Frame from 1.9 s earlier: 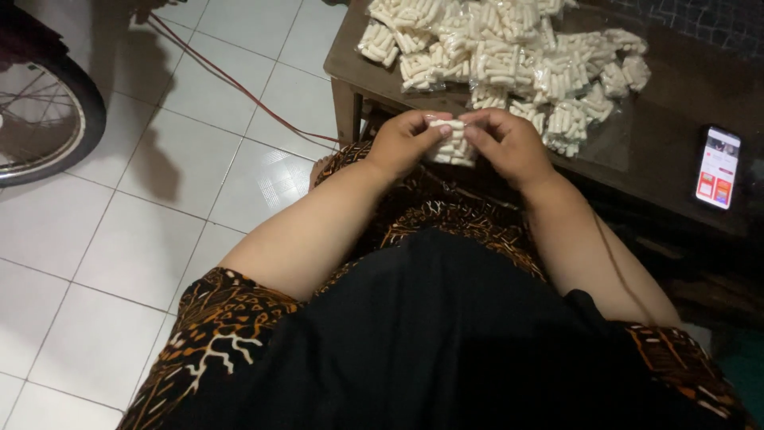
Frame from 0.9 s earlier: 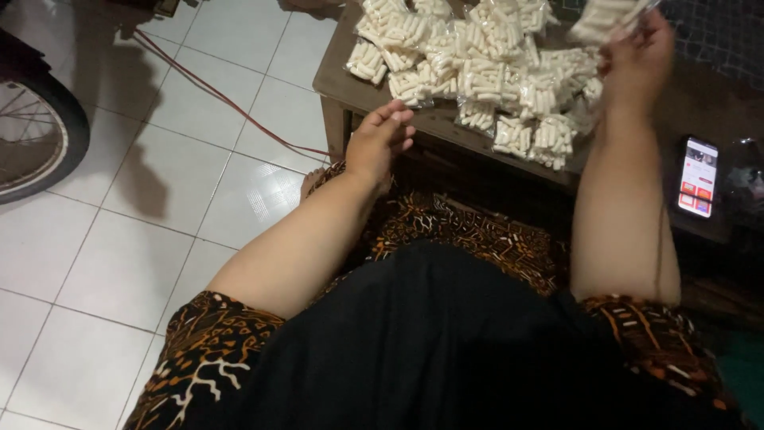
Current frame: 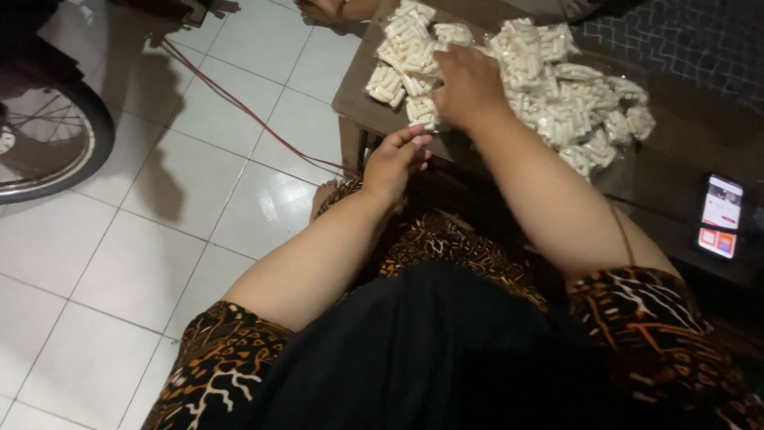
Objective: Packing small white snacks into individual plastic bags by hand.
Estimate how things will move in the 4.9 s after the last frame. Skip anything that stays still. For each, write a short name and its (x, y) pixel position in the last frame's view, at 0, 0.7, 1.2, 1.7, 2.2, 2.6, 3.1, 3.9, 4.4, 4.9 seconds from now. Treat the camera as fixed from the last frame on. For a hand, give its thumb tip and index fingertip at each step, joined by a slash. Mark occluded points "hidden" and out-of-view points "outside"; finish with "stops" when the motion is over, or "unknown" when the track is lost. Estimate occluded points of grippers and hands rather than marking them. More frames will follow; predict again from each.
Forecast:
clear bag of white snack sticks: (444, 74) (428, 127) (467, 188) (459, 190) (469, 173) (463, 172) (465, 186) (466, 201) (464, 181) (473, 227)
left hand: (418, 142)/(422, 130) (414, 130)/(419, 120) (462, 187)/(462, 172) (448, 169)/(449, 164) (413, 142)/(432, 138) (456, 183)/(452, 152) (459, 195)/(456, 167) (457, 190)/(467, 175) (460, 190)/(458, 161) (452, 230)/(474, 201)
right hand: (441, 94)/(444, 51) (434, 173)/(432, 156) (486, 177)/(484, 170) (470, 202)/(473, 180) (484, 191)/(491, 171) (502, 176)/(502, 147) (483, 185)/(495, 158) (508, 189)/(506, 191) (479, 182)/(494, 179) (508, 204)/(501, 199)

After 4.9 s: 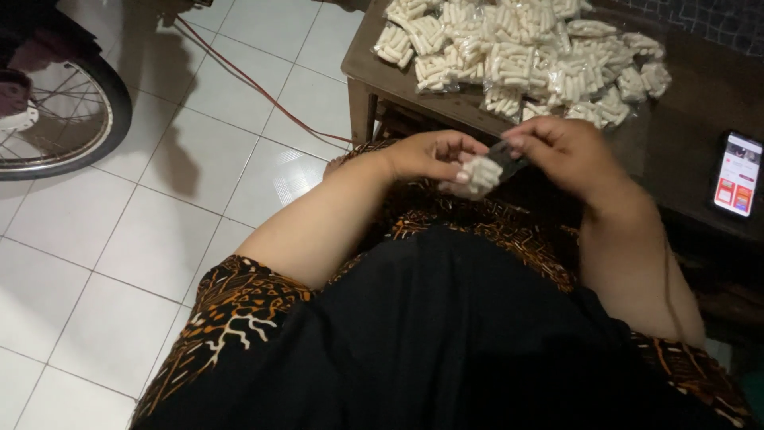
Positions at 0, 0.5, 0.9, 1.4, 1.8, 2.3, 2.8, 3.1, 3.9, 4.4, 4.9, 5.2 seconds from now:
clear bag of white snack sticks: (483, 173) (473, 160) (467, 144) (469, 152) (475, 153) (473, 154) (472, 155) (472, 145) (463, 156) (470, 139) stops
left hand: (463, 177)/(484, 149) (463, 136)/(473, 129) (450, 120)/(461, 112) (462, 126)/(464, 121) (468, 135)/(470, 122) (456, 124)/(466, 115) (456, 132)/(467, 122) (462, 128)/(465, 122) (461, 132)/(472, 111) (462, 132)/(467, 116) (471, 132)/(469, 112) (464, 129)/(458, 124)
right hand: (517, 144)/(510, 141) (524, 117)/(521, 95) (499, 129)/(501, 132) (489, 137)/(491, 122) (500, 133)/(498, 121) (506, 140)/(497, 137) (506, 137)/(492, 144) (515, 124)/(507, 96) (481, 172)/(480, 139) (484, 144)/(487, 115) (479, 151)/(482, 120) (469, 158)/(479, 111)

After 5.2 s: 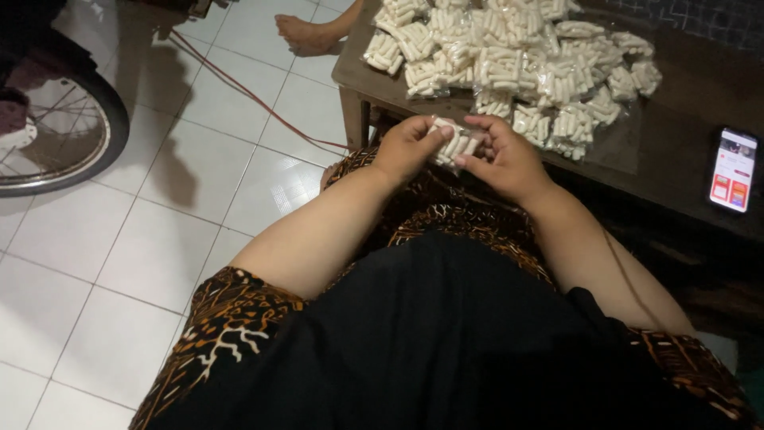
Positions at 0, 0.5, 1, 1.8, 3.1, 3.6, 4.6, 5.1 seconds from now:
clear bag of white snack sticks: (456, 145) (604, 31) hidden hidden hidden hidden hidden hidden
clear bag of white snack sticks: hidden hidden hidden (454, 74) (448, 170) (465, 153) (460, 164) (465, 171)
left hand: (454, 133)/(448, 129) (426, 121)/(434, 111) (428, 121)/(435, 112) (431, 110)/(429, 99) (450, 171)/(456, 155) (463, 175)/(465, 148) (442, 134)/(451, 130) (448, 144)/(463, 135)
right hand: (458, 163)/(467, 115) (608, 55)/(663, 13) (553, 40)/outside (479, 85)/(481, 56) (480, 177)/(472, 170) (514, 118)/(515, 116) (482, 146)/(483, 134) (498, 154)/(490, 150)

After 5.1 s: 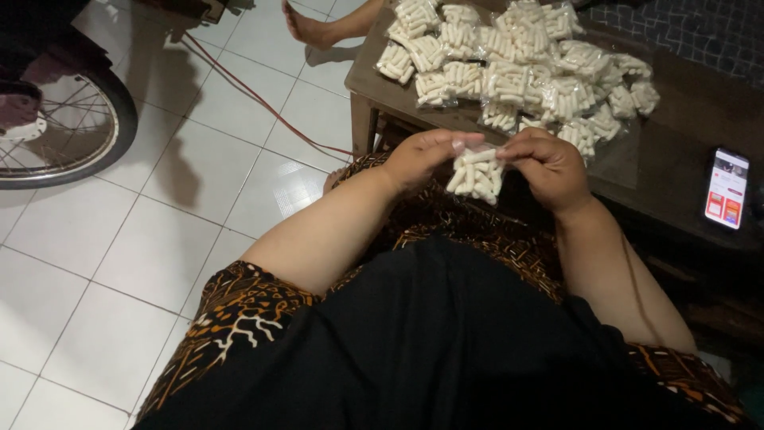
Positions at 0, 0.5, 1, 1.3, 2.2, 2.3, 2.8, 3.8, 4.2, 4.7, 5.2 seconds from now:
clear bag of white snack sticks: (476, 174) (474, 170) (473, 162) (468, 164) (465, 186) (464, 188) (467, 165) (462, 167) (456, 173) (450, 152) (466, 172)
left hand: (461, 147)/(475, 140) (444, 133)/(478, 129) (462, 138)/(468, 133) (463, 136)/(467, 139) (467, 160)/(476, 137) (464, 163)/(474, 138) (456, 164)/(470, 135) (467, 159)/(467, 143) (454, 142)/(455, 139) (431, 126)/(435, 119) (460, 156)/(460, 142)
right hand: (508, 159)/(500, 155) (507, 158)/(493, 162) (514, 151)/(509, 127) (479, 152)/(482, 143) (476, 214)/(481, 145) (473, 208)/(472, 159) (483, 176)/(486, 158) (480, 164)/(479, 159) (474, 163)/(473, 154) (471, 170)/(466, 156) (493, 165)/(486, 151)

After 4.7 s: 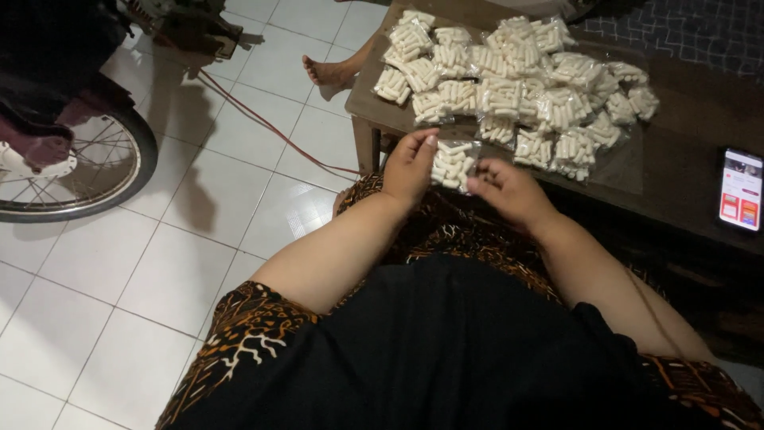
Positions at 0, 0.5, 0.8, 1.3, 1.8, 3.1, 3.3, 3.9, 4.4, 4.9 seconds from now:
clear bag of white snack sticks: (454, 165) (470, 183) (469, 177) (470, 175) (562, 77) hidden hidden hidden hidden hidden
clear bag of white snack sticks: hidden hidden hidden hidden hidden (462, 119) (468, 147) (467, 182) stops
left hand: (434, 141)/(438, 133) (464, 168)/(463, 154) (465, 166)/(465, 155) (467, 157)/(466, 152) (441, 138)/(441, 126) (441, 130)/(428, 113) (458, 150)/(451, 127) (468, 158)/(468, 151) (462, 160)/(463, 158) (462, 156)/(465, 154)
right hand: (475, 181)/(470, 167) (496, 175)/(489, 162) (493, 166)/(491, 162) (492, 159)/(490, 160) (554, 100)/(577, 81) (477, 133)/(481, 112) (480, 159)/(485, 127) (484, 176)/(484, 153) (484, 172)/(481, 155) (483, 169)/(482, 168)

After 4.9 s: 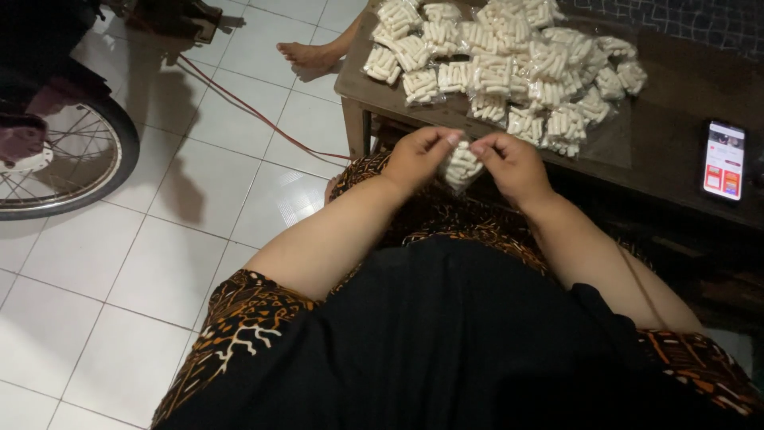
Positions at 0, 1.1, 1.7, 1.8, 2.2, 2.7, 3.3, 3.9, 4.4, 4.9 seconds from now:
clear bag of white snack sticks: (461, 165) (462, 146) (460, 148) (459, 148) (473, 149) (466, 165) (463, 158) (460, 169) stops
left hand: (454, 135)/(457, 134) (452, 135)/(449, 128) (447, 130)/(448, 129) (445, 129)/(446, 128) (468, 177)/(472, 127) (459, 163)/(468, 151) (466, 145)/(467, 139) (458, 140)/(461, 143) stops
right hand: (475, 148)/(474, 148) (481, 137)/(482, 136) (481, 139)/(484, 136) (474, 144)/(481, 138) (485, 138)/(489, 140) (485, 153)/(489, 138) (476, 154)/(480, 144) (472, 160)/(473, 154) stops

